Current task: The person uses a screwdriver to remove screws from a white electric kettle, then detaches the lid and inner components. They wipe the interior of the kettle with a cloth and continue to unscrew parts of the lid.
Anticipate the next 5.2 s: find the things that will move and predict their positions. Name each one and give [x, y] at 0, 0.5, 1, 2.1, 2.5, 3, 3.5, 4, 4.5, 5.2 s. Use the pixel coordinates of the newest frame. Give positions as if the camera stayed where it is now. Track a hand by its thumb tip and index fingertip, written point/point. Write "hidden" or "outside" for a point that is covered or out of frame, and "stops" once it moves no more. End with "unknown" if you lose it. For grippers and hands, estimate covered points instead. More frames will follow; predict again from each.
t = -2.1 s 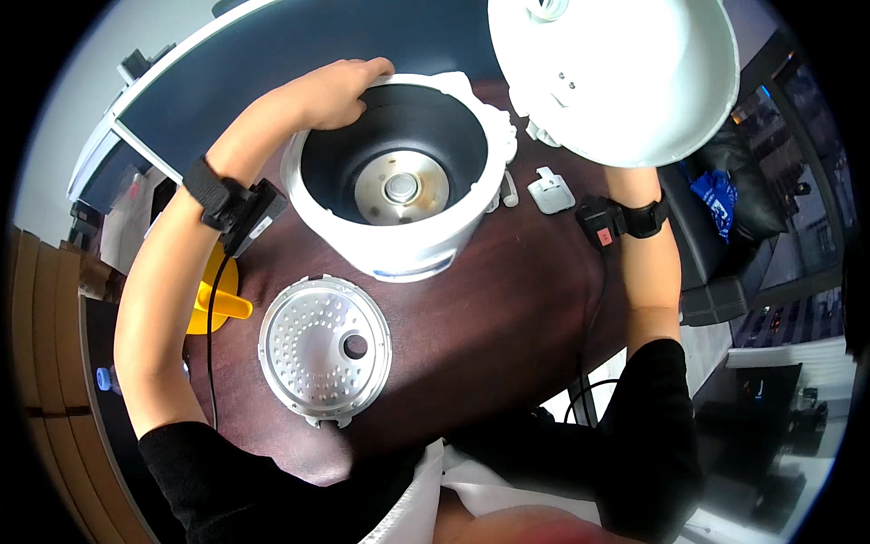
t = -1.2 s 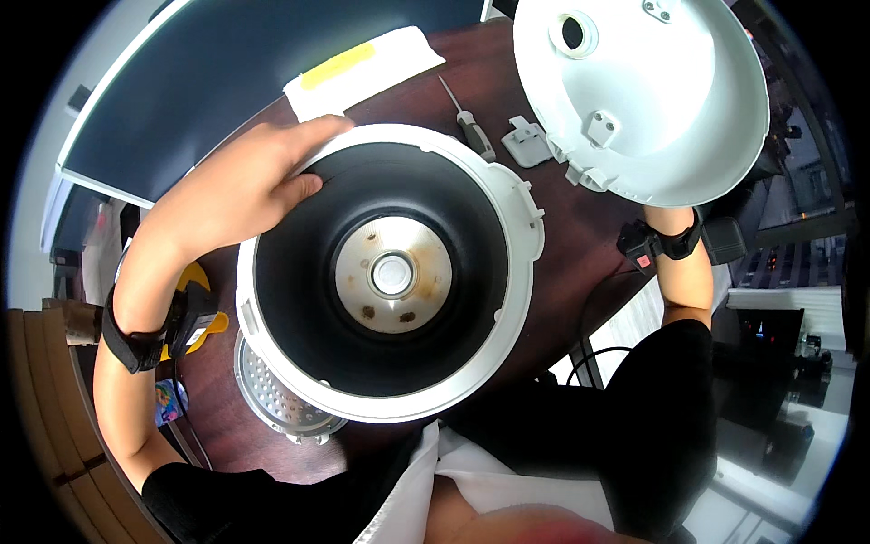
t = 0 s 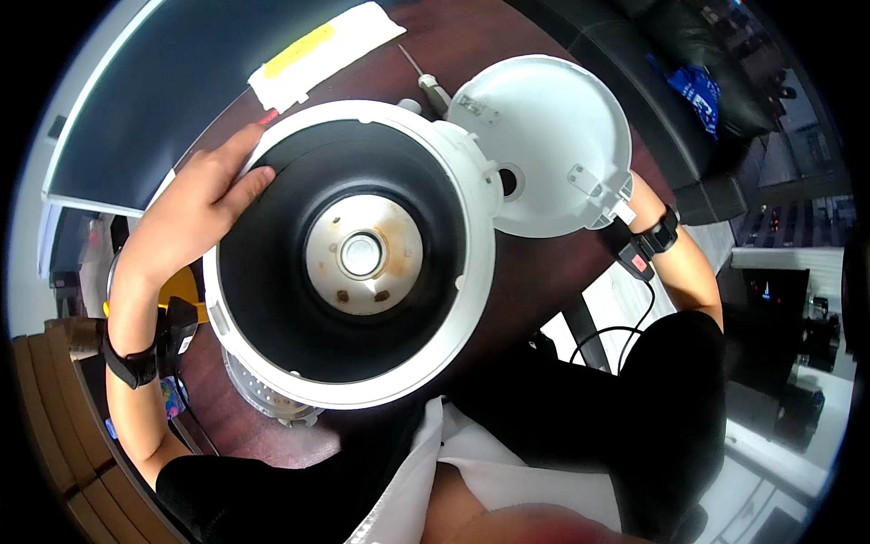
white cooker body with dark interior: [351, 254] [350, 257] [357, 259] [313, 216] [299, 201] [299, 199] [300, 196] [283, 203] [248, 248] [267, 263]
white round plastic lid: [541, 146] [557, 158] [561, 162] [514, 215] stops
white and yellow cloth: [324, 54] [324, 54] [324, 54] [324, 54] [324, 54] [314, 44] [332, 28] [319, 182] [292, 151] [339, 213]
left hand: [270, 171]/[269, 143] [271, 172]/[268, 137] [232, 222]/[225, 193] [212, 249]/[222, 226] [199, 232]/[213, 221] [201, 234]/[217, 215] [207, 236]/[220, 213] [204, 241]/[180, 185] [176, 208]/[147, 116] [221, 219]/[194, 112]
right hand: [581, 136]/[555, 143] [605, 156]/[582, 164] [620, 142]/[617, 146] [392, 105]/[389, 108] [360, 72]/[368, 100] [341, 45]/[329, 20] [327, 27]/[332, 17] [343, 111]/[286, 109] [336, 140]/[320, 134] [376, 216]/[370, 208]

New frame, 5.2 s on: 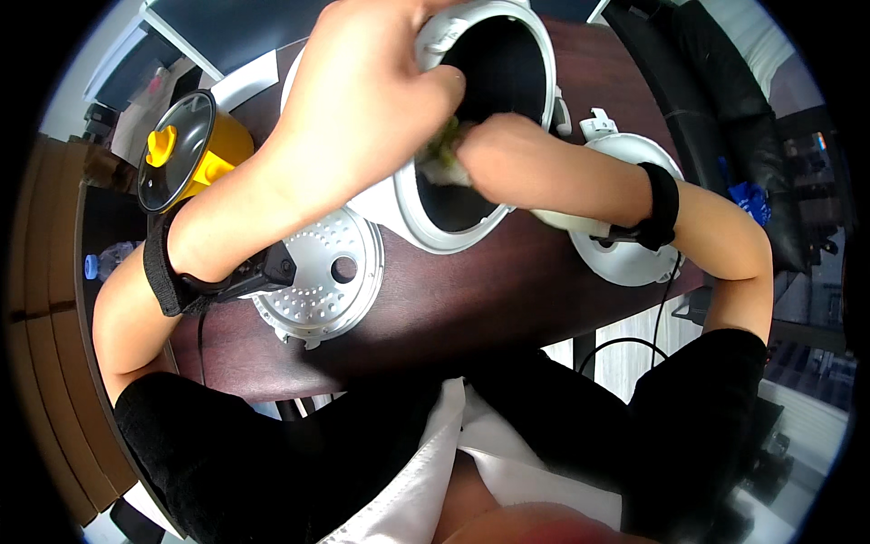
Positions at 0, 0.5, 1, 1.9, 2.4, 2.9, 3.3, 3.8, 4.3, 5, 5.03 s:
white cooker body with dark interior: [442, 129] [420, 143] [452, 109] [463, 109] [465, 158] [512, 148] [485, 157] [479, 155] [489, 175] [496, 182] [494, 182]
white and yellow cloth: [446, 152] [492, 133] [481, 209] [388, 161] [488, 140] [482, 231] [633, 149] [535, 210] [490, 244] [568, 200] [572, 198]
left hand: [436, 68]/outside [408, 53]/outside [414, 66]/outside [433, 66]/outside [421, 130]/[470, 14] [464, 152]/[517, 45] [443, 155]/[498, 50] [472, 159]/[529, 53] [478, 190]/[529, 82] [499, 188]/[564, 84] [498, 189]/[563, 84]
right hand: [484, 169]/[480, 161] [505, 67]/[484, 68] [414, 177]/[412, 179] [410, 177]/[385, 157] [496, 142]/[475, 131] [496, 222]/[461, 213] [651, 125]/[638, 109] [517, 166]/[527, 146] [522, 244]/[504, 233] [482, 192]/[461, 173] [482, 195]/[462, 179]

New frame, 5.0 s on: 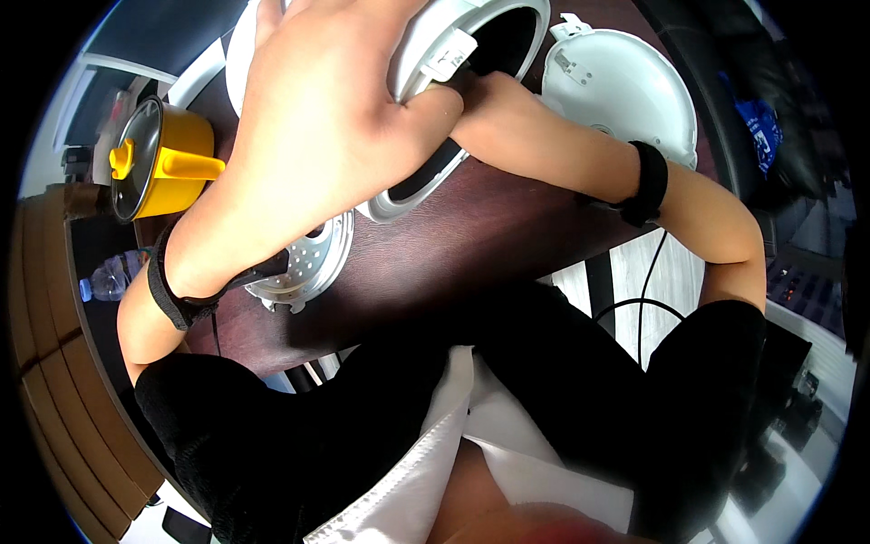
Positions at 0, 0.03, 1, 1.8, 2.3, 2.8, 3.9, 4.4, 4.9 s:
white cooker body with dark interior: [408, 79] [407, 79] [318, 52] [323, 53] [334, 51] [340, 77] [308, 36] [290, 36] [268, 34]
white and yellow cloth: [541, 104] [546, 101] [523, 89] [375, 64] [409, 126] [421, 110] outside outside outside
left hand: [418, 86]/outside [417, 88]/outside [209, 49]/outside [263, 28]/outside [300, 19]/outside [304, 34]/outside [213, 11]/outside [185, 26]/[196, 19] [192, 22]/[202, 26]
right hand: [445, 114]/[415, 98] [446, 117]/[419, 104] [587, 51]/[532, 27] [435, 71]/[422, 59] [434, 117]/[426, 125] [416, 66]/[403, 43] outside outside outside

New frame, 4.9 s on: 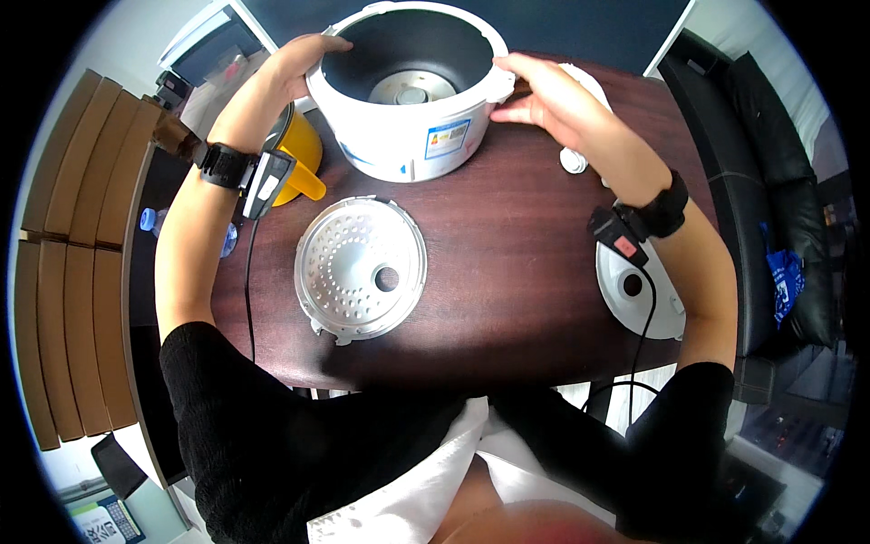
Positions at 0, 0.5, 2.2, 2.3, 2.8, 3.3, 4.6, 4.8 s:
white cooker body with dark interior: [408, 92] [439, 59] [433, 91] stops
white round plastic lid: [639, 279] [639, 279] [563, 262] [563, 257] [745, 271] [740, 248] [514, 236] [510, 252]
perforated round metal plate: [360, 268] [360, 268] [401, 193] [401, 191] [393, 181] stops
left hand: [350, 40]/[352, 47] [377, 11]/[373, 20] [409, 240]/[385, 166] [411, 231]/[382, 164] [405, 227]/[380, 161] [401, 222]/[382, 163] [494, 182]/[505, 168] [502, 201]/[509, 189]
right hand: [501, 51]/[486, 64] [522, 4]/[509, 12] [628, 269]/[618, 263] [629, 266]/[619, 263] [758, 309]/[751, 298] [751, 300]/[745, 295] [628, 182]/[635, 192] [607, 161]/[621, 172]

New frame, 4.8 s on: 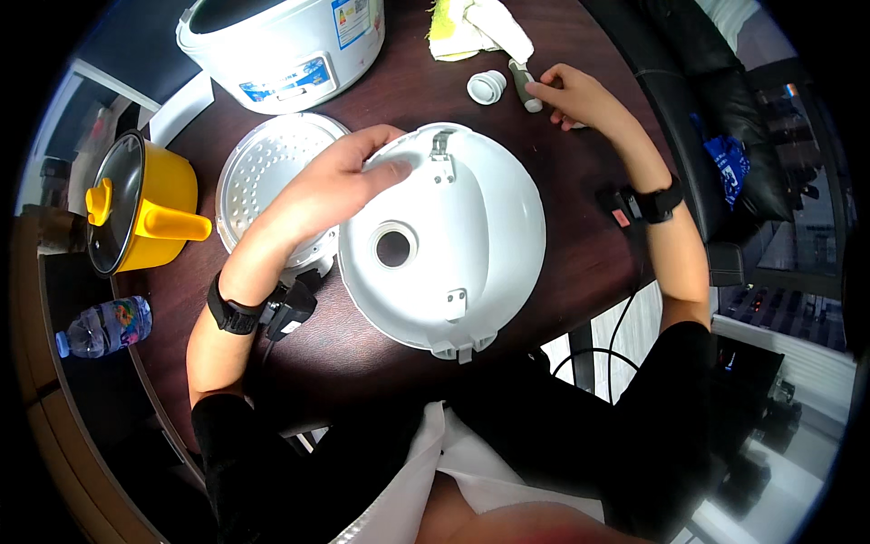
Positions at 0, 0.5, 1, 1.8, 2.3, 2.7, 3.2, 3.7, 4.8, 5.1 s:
white round plastic lid: [442, 239] [441, 243] [438, 241] [436, 238] [435, 236] [432, 235] [418, 207] [395, 173] [388, 145] [402, 119]
grey-handled screwdriver: [523, 82] [566, 104] [559, 189] [548, 182] [534, 163] [525, 152] [553, 156] [553, 137] [548, 148] [554, 142]
left hand: [411, 168]/[415, 148] [411, 175]/[416, 144] [409, 176]/[420, 141] [397, 180]/[421, 135] [396, 177]/[413, 131] [388, 176]/[399, 135] [373, 150]/[402, 105] [325, 148]/[382, 62] [303, 135]/[367, 34] [335, 83]/[392, 14]
right hand: [524, 82]/[542, 91] [577, 108]/[573, 117] [577, 200]/[591, 201] [575, 195]/[588, 186] [581, 171]/[572, 134] [557, 164]/[580, 135] [582, 167]/[567, 137] [567, 150]/[566, 138] [551, 166]/[562, 161] [552, 158]/[561, 160]

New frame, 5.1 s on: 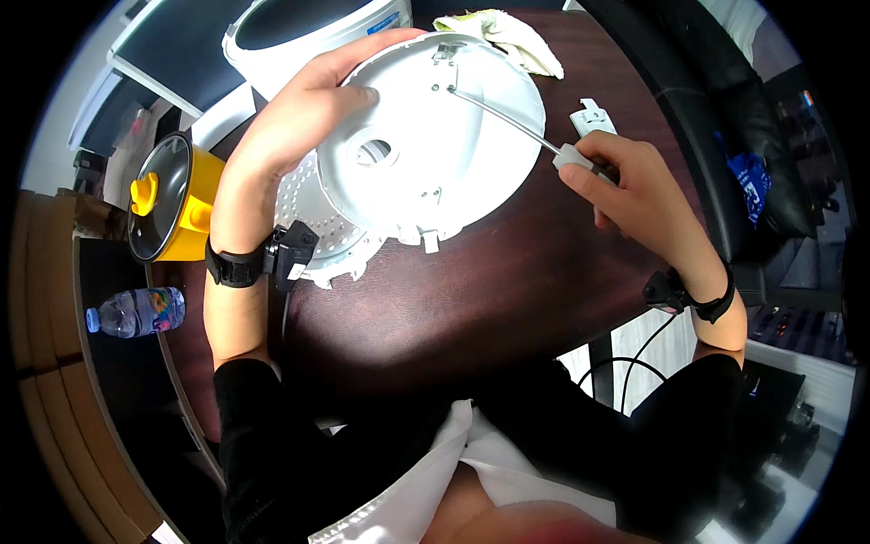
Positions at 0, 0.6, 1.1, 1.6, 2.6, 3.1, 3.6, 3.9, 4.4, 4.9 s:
white round plastic lid: [430, 136] [434, 148] [438, 152] [423, 145] [433, 113] [454, 114] [468, 111] [469, 109] [472, 110] [463, 116]
grey-handled screwdriver: [561, 155] [566, 187] [571, 204] [569, 183] [526, 175] [546, 180] [556, 181] [558, 180] [565, 180] [590, 168]
left hand: [370, 102]/[419, 41] [391, 89]/[424, 48] [376, 106]/[434, 53] [378, 88]/[424, 33] [361, 95]/[370, 42] [382, 123]/[388, 74] [399, 151]/[390, 109] [417, 149]/[404, 109] [416, 150]/[418, 128] [403, 147]/[404, 103]
right hand: [563, 171]/[573, 173] [563, 206]/[582, 203] [567, 224]/[580, 223] [560, 197]/[581, 208] [519, 192]/[534, 196] [541, 198]/[550, 201] [550, 197]/[556, 203] [551, 196]/[557, 203] [559, 195]/[565, 199] [581, 183]/[602, 195]

